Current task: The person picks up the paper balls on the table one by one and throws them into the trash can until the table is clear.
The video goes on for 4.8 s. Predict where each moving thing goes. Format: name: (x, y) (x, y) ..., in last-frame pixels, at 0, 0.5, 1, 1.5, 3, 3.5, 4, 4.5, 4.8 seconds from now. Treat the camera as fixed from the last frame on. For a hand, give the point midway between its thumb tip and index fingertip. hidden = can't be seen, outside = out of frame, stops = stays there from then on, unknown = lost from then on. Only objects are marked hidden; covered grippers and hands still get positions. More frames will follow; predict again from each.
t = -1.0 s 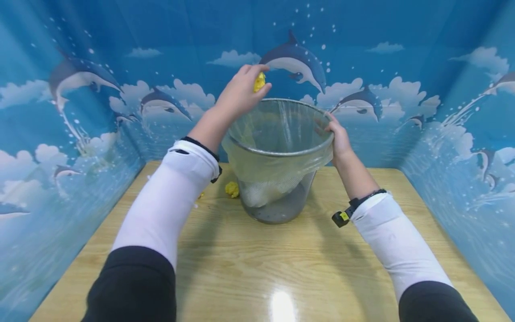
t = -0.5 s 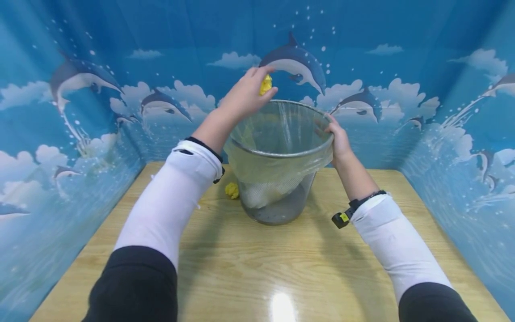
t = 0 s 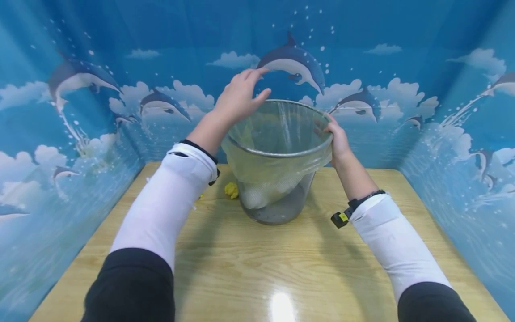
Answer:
left hand: (268, 78) (243, 76) (205, 89) (188, 109) (196, 167) (204, 179) (202, 170) (203, 172) (203, 174)

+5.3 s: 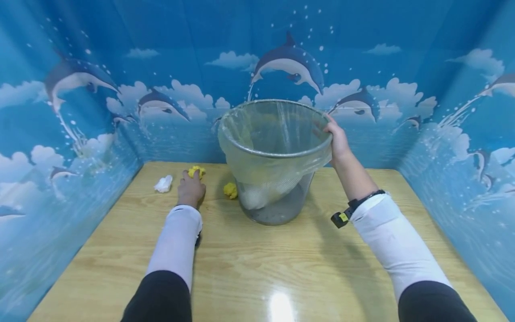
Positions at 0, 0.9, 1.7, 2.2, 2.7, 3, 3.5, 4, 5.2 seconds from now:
yellow paper ball: hidden hidden hidden hidden hidden hidden hidden (248, 106) (272, 198)
left hand: (198, 177) (198, 173) (193, 168) (190, 151) (191, 121) (194, 109) (218, 89) (255, 92) (282, 86)

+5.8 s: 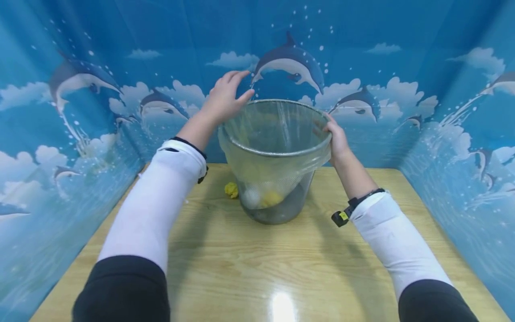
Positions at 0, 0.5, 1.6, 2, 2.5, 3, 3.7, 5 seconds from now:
left hand: (250, 80) (216, 88) (165, 141) (163, 160) (170, 174) (176, 179) (177, 186) (175, 187)

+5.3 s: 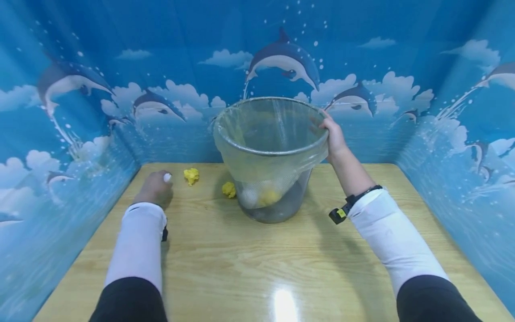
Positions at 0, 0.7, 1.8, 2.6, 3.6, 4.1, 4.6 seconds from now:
white paper ball: (169, 178) (158, 157) (187, 105) (229, 94) (260, 94) (261, 192) (261, 192)

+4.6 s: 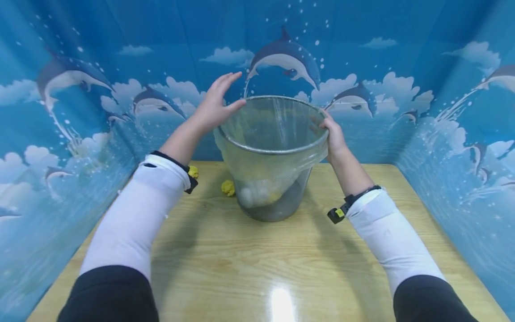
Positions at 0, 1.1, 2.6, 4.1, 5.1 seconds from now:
left hand: (242, 85) (184, 114) (195, 170) (201, 181) (194, 169)

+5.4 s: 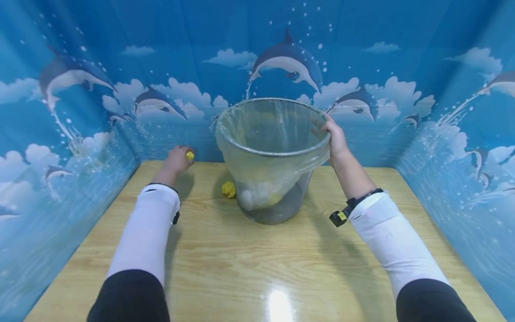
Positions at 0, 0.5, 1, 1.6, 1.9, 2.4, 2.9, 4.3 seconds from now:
yellow paper ball: (190, 156) (186, 131) (193, 105) (212, 88) (225, 83) (255, 83) (272, 86) (275, 186)
left hand: (192, 157) (189, 130) (199, 101) (220, 85) (233, 79) (263, 80) (281, 83) (253, 69)

